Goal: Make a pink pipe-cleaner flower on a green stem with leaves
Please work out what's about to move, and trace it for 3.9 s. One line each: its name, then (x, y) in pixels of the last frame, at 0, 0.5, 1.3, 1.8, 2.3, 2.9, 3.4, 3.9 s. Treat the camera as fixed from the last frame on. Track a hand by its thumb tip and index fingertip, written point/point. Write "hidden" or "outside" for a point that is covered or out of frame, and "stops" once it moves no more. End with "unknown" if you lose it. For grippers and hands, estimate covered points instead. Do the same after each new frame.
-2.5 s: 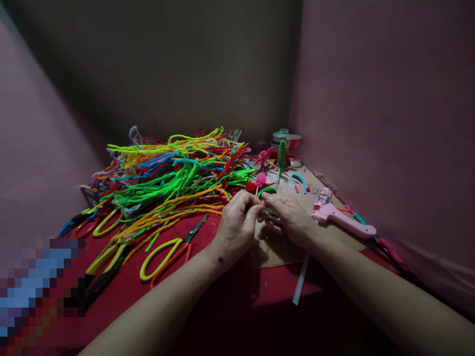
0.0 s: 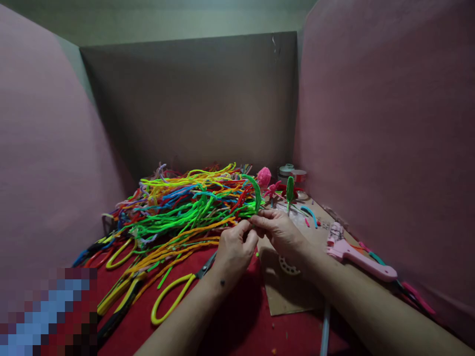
pink pipe-cleaner flower with stem and green leaf: (258, 191) (257, 194) (242, 210) (243, 209) (246, 208) (248, 203) (241, 204) (237, 211)
left hand: (255, 231)/(258, 241) (248, 216)/(241, 213) (250, 224)/(249, 225) (248, 225)/(247, 224) (244, 224)/(243, 223) (235, 219)/(231, 218) (237, 209)/(237, 219) (233, 210)/(221, 222)
right hand: (251, 221)/(256, 229) (253, 225)/(253, 231) (250, 242)/(254, 244) (252, 233)/(252, 235) (257, 228)/(262, 233) (256, 225)/(259, 231) (255, 226)/(256, 230) (253, 233)/(253, 235)

